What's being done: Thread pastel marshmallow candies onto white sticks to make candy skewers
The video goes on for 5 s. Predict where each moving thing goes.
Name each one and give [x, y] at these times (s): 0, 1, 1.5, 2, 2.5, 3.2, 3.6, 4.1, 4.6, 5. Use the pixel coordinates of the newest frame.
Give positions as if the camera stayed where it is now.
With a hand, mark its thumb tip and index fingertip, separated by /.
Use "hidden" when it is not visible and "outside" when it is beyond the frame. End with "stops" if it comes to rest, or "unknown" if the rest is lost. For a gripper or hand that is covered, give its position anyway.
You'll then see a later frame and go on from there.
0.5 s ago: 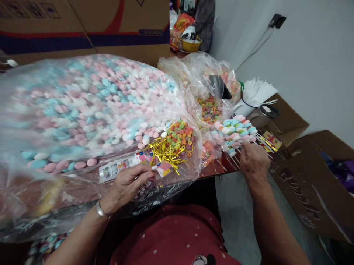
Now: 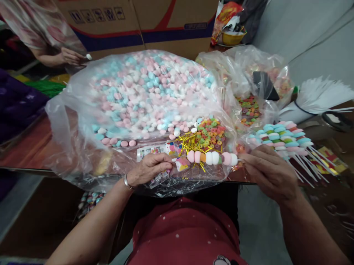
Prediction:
pink and white marshmallow skewer: [212, 158] [199, 172] [196, 169] [195, 174] [192, 181] [193, 170] [194, 176] [188, 178] [187, 179] [185, 179]
clear printed candy wrapper: [169, 171] [168, 179] [167, 178] [166, 182] [173, 185] [175, 173] [175, 178] [181, 179] stops
left hand: [173, 165]/[170, 169] [178, 174]/[173, 178] [176, 173]/[171, 176] [177, 178]/[173, 179] [185, 189]/[186, 184] [189, 185]/[189, 169] [180, 188]/[181, 178] [190, 190]/[189, 178] [185, 196]/[180, 188] [189, 191]/[189, 180]
right hand: [245, 163]/[236, 159] [223, 165]/[219, 169] [220, 165]/[218, 171] [219, 167]/[218, 175] [217, 175]/[218, 184] [217, 171]/[217, 180] [221, 172]/[223, 182] [200, 175]/[202, 180] [204, 172]/[208, 176] [195, 175]/[200, 179]

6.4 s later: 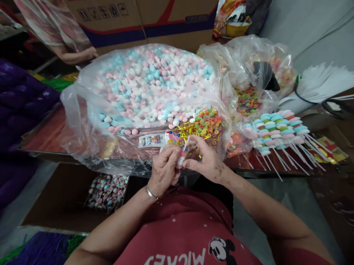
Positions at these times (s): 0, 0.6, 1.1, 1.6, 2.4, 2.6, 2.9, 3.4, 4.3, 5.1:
pink and white marshmallow skewer: [179, 162] [174, 176] [165, 180] [162, 185] [154, 160] [154, 161] [165, 154] [170, 158] [165, 169] [169, 137]
clear printed candy wrapper: [179, 162] [174, 177] [164, 181] [161, 185] [154, 160] [154, 161] [165, 154] [170, 158] [164, 170] [169, 137]
gold twist tie: hidden hidden hidden hidden [180, 129] [179, 129] [181, 128] [179, 143] hidden hidden
left hand: [181, 151]/[183, 157] [184, 163]/[181, 167] [177, 165]/[180, 175] [183, 170]/[178, 181] [159, 146]/[157, 152] [160, 146]/[158, 153] [169, 141]/[169, 147] [178, 144]/[175, 145] [180, 163]/[179, 160] [162, 140]/[175, 146]
right hand: [181, 163]/[182, 144] [183, 168]/[179, 158] [181, 162]/[178, 167] [183, 172]/[179, 170] [182, 137]/[182, 139] [179, 136]/[181, 139] [183, 125]/[177, 125] [180, 146]/[178, 145] [177, 156]/[174, 162] [171, 142]/[170, 145]

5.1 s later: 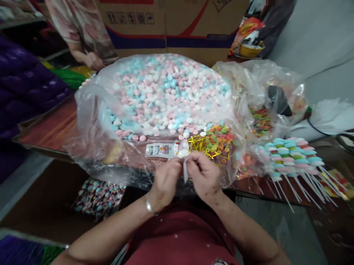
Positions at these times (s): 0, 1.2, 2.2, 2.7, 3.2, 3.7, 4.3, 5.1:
blue, green and pink marshmallow skewer: hidden hidden hidden hidden [296, 163] [271, 154] [213, 159] [210, 169]
clear printed candy wrapper: [165, 149] [166, 148] [182, 155] [188, 172] [192, 174] [181, 167] [178, 171] [177, 171]
right hand: [186, 160]/[184, 163] [180, 144]/[178, 145] [195, 156]/[194, 160] [222, 163]/[217, 159] [307, 185]/[303, 182] [298, 177]/[293, 173] [244, 166]/[236, 165] [241, 169]/[232, 169]

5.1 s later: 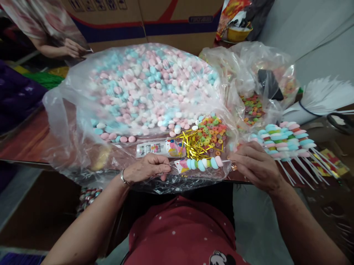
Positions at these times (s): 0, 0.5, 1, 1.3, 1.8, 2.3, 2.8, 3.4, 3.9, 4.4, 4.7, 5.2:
blue, green and pink marshmallow skewer: [202, 163] [198, 168] [195, 169] [191, 171] [188, 173] [187, 174] [189, 185] [186, 184] [187, 185] [183, 187] [186, 192] [186, 193]
clear printed candy wrapper: [169, 169] [169, 174] [166, 177] [165, 181] [163, 178] [163, 184] [163, 210] [162, 200] [165, 204] [163, 208] [170, 199] [166, 211]
left hand: [173, 169]/[165, 178] [176, 172]/[169, 178] [171, 176]/[169, 179] [169, 178]/[167, 181] [168, 174]/[166, 176] [173, 186]/[174, 183] [185, 210]/[181, 201] [185, 195]/[182, 186] [186, 203]/[182, 192] [187, 205]/[179, 197] [188, 203]/[185, 189] [190, 218]/[187, 188]
right hand: [234, 161]/[225, 161] [223, 160]/[220, 163] [220, 161]/[214, 163] [215, 162]/[208, 162] [213, 163]/[210, 167] [210, 164]/[209, 167] [212, 169]/[208, 170] [210, 174]/[213, 180] [212, 172]/[214, 181] [207, 173]/[208, 180] [211, 178]/[213, 187] [208, 176]/[212, 184]

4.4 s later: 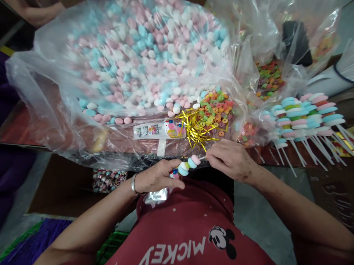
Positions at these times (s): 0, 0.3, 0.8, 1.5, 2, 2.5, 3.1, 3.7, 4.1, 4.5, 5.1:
blue, green and pink marshmallow skewer: [183, 168] [187, 173] [187, 174] [182, 173] [183, 168] [183, 163] [179, 168] [183, 163] [181, 169] [181, 159] [182, 165]
clear printed candy wrapper: [164, 188] [170, 179] [165, 190] [167, 181] [168, 176] [169, 166] [161, 185] [171, 169] [173, 172] [170, 161] [172, 166]
left hand: [187, 186]/[180, 177] [189, 183]/[186, 170] [190, 198]/[188, 170] [185, 188]/[180, 176] [188, 182]/[184, 164] [176, 168]/[178, 162] [186, 181]/[181, 171] [183, 172]/[181, 166] [186, 177]/[184, 166] [176, 168]/[180, 156] [181, 172]/[186, 160]
right hand: [209, 154]/[210, 161] [213, 160]/[216, 168] [210, 158]/[214, 166] [205, 165]/[209, 170] [207, 157]/[209, 166] [207, 156]/[211, 165] [202, 161]/[207, 165] [205, 152]/[213, 162] [200, 166]/[205, 170] [207, 157]/[209, 167] [203, 161]/[210, 171]

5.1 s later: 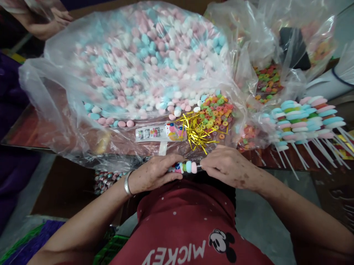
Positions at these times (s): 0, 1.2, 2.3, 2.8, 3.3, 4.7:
blue, green and pink marshmallow skewer: [182, 167] [164, 150] [161, 147] [162, 143] [165, 141] [164, 145]
clear printed candy wrapper: [173, 169] [147, 139] [148, 135] [151, 132] [154, 132] [149, 135]
left hand: [181, 175]/[187, 163] [151, 121]/[155, 127] [159, 128]/[163, 129] [138, 115]/[153, 116] [145, 123]/[162, 123] [149, 122]/[157, 127]
right hand: [204, 164]/[210, 174] [184, 167]/[182, 172] [179, 164]/[177, 169] [177, 162]/[175, 170] [181, 159]/[179, 168] [180, 159]/[177, 164]

